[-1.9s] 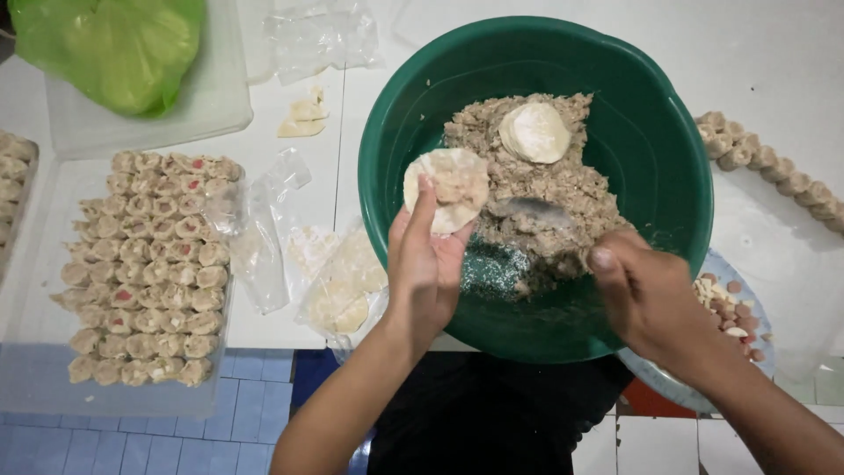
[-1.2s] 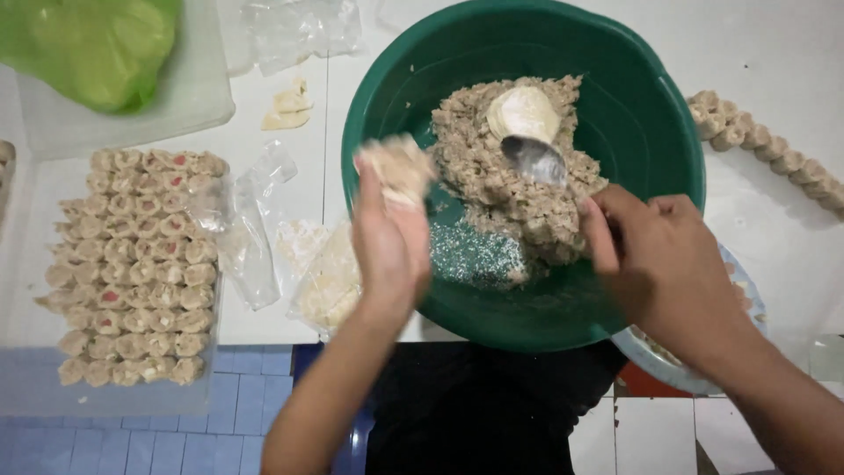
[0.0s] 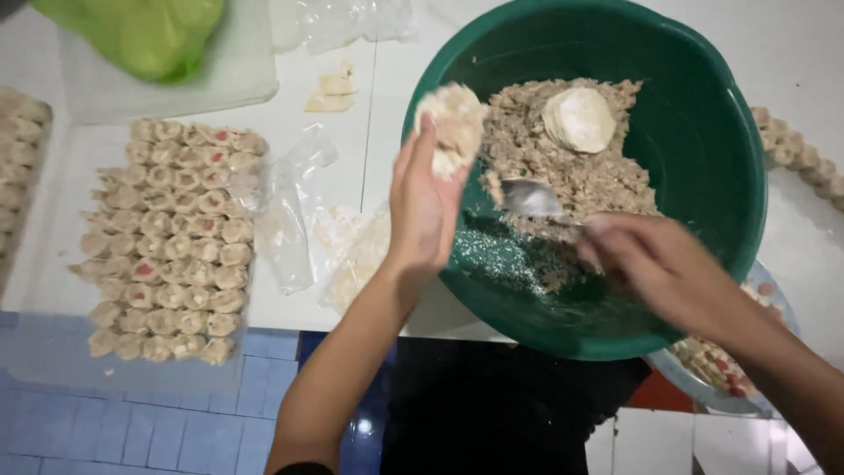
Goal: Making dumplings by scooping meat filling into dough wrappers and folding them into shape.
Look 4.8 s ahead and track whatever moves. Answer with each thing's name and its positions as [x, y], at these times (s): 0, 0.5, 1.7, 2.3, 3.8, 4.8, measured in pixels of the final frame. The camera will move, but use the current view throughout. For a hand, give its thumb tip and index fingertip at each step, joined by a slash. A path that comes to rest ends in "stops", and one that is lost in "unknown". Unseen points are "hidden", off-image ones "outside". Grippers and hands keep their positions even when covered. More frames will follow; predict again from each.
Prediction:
metal spoon: [551, 211] [625, 201] [662, 239] [619, 246] [592, 245] [617, 248]
dumpling wrapper with meat filling: [451, 128] [501, 187] [567, 219] hidden [515, 201] hidden
left hand: [425, 124]/[431, 115] [474, 178]/[485, 166] [571, 228]/[615, 181] [587, 260]/[591, 220] [529, 238]/[529, 220] [556, 239]/[572, 223]
right hand: [597, 229]/[584, 270] [656, 242]/[650, 267] [720, 285]/[745, 346] [664, 286]/[681, 291] [636, 261]/[610, 279] [654, 274]/[665, 290]

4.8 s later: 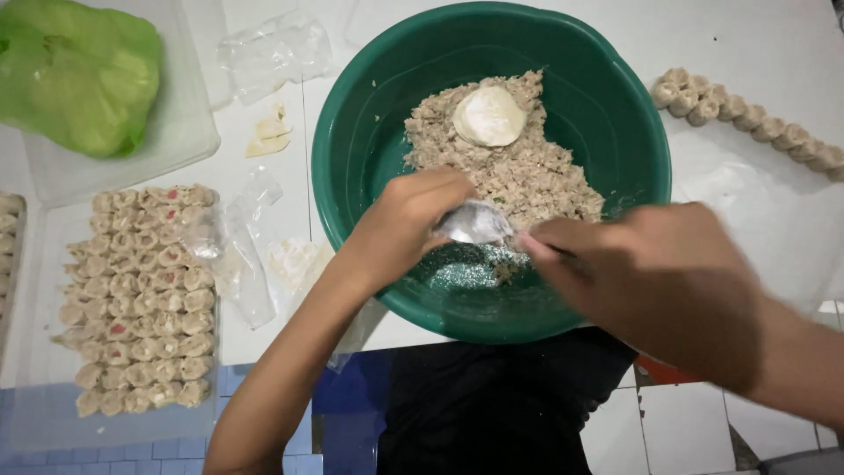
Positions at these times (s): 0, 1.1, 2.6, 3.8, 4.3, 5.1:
metal spoon: [498, 230] [533, 196] [485, 212] [491, 194] [502, 190] [499, 180]
dumpling wrapper with meat filling: hidden [408, 191] hidden hidden [409, 206] [436, 241]
left hand: [465, 231]/[464, 213] [464, 219]/[423, 212] [488, 229]/[470, 190] [480, 212]/[457, 177] [490, 234]/[435, 213] [339, 173]/[459, 143]
right hand: [528, 248]/[554, 262] [579, 248]/[576, 224] [514, 233]/[538, 237] [516, 218]/[539, 221] [544, 159]/[552, 148] [435, 278]/[417, 230]

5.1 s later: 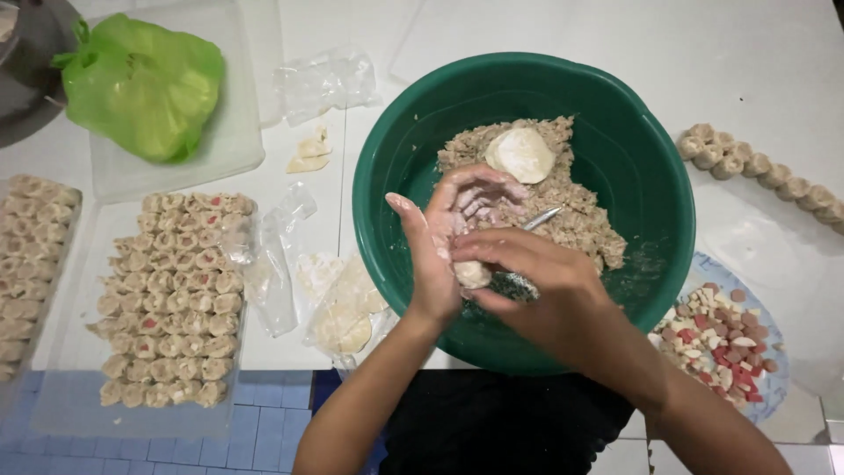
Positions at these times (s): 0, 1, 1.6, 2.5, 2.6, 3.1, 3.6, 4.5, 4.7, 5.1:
metal spoon: [535, 222] [508, 238] [549, 199] [530, 259] [547, 226] [570, 232] [543, 241] [551, 243] [531, 242] [552, 234]
dumpling wrapper with meat filling: [471, 272] [463, 250] [425, 221] [452, 222] [432, 213] [468, 239] [464, 227] [455, 202] [439, 230] [481, 218]
left hand: [391, 203]/[499, 184] [516, 267]/[496, 243] [461, 233]/[454, 209] [479, 241]/[465, 228] [461, 223]/[445, 199] [501, 269]/[487, 242] [528, 256]/[520, 221] [498, 226]/[480, 193] [507, 257]/[470, 244] [482, 229]/[482, 152]
right hand: [464, 306]/[453, 260] [506, 239]/[520, 220] [583, 237]/[581, 239] [559, 278]/[540, 295] [585, 255]/[567, 255] [618, 261]/[617, 260] [584, 264]/[594, 275] [574, 247]/[603, 277] [568, 229]/[573, 227] [492, 264]/[493, 200]

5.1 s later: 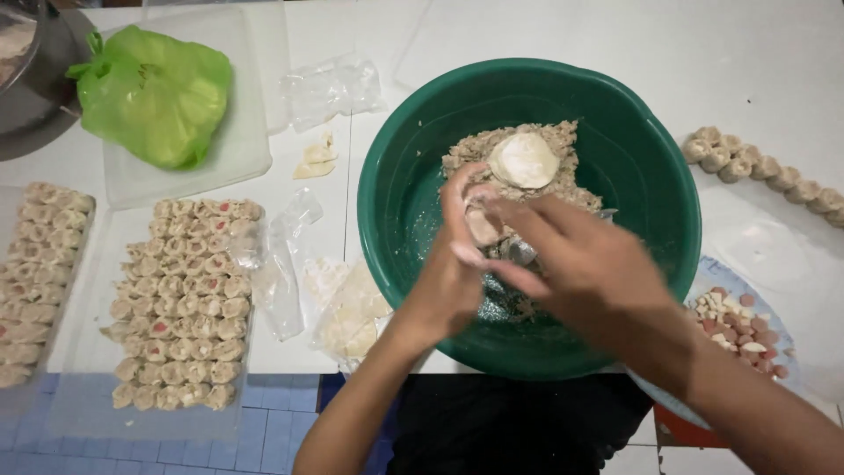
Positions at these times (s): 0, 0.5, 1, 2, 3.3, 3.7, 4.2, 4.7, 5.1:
dumpling wrapper with meat filling: [483, 226] [470, 287] [514, 316] [480, 299] [523, 306] [557, 310] [532, 294] [519, 293] [522, 265]
left hand: [482, 238]/[484, 161] [381, 245]/[500, 202] [547, 345]/[535, 324] [534, 327]/[514, 306] [584, 331]/[566, 317] [596, 333]/[590, 316] [572, 291]/[526, 309] [557, 308]/[547, 293] [562, 292]/[560, 266]
right hand: [495, 271]/[495, 207] [470, 319]/[456, 266] [539, 333]/[554, 287] [692, 333]/[693, 322] [722, 326]/[722, 328] [582, 340]/[591, 320] [519, 352]/[530, 303] [525, 347]/[536, 304] [545, 319]/[558, 275]

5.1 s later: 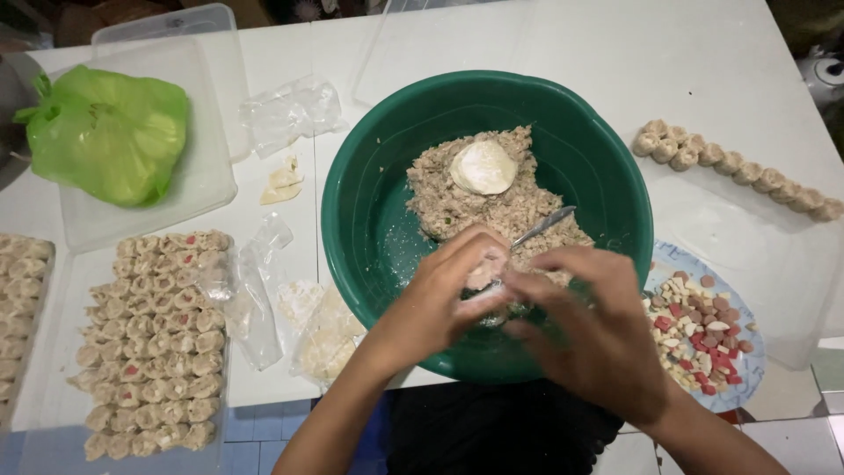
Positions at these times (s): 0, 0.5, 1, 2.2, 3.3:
metal spoon: [533, 231] [533, 231] [533, 231] [533, 231] [504, 263]
dumpling wrapper with meat filling: [484, 270] [482, 252] [457, 296] [699, 168] [700, 173]
left hand: [519, 294]/[515, 269] [500, 311]/[495, 202] [391, 254]/[496, 226] [442, 281]/[437, 283] [485, 175]/[489, 160]
right hand: [507, 322]/[513, 278] [477, 281]/[490, 243] [455, 323]/[443, 277] [693, 174]/[711, 157] [540, 232]/[537, 235]

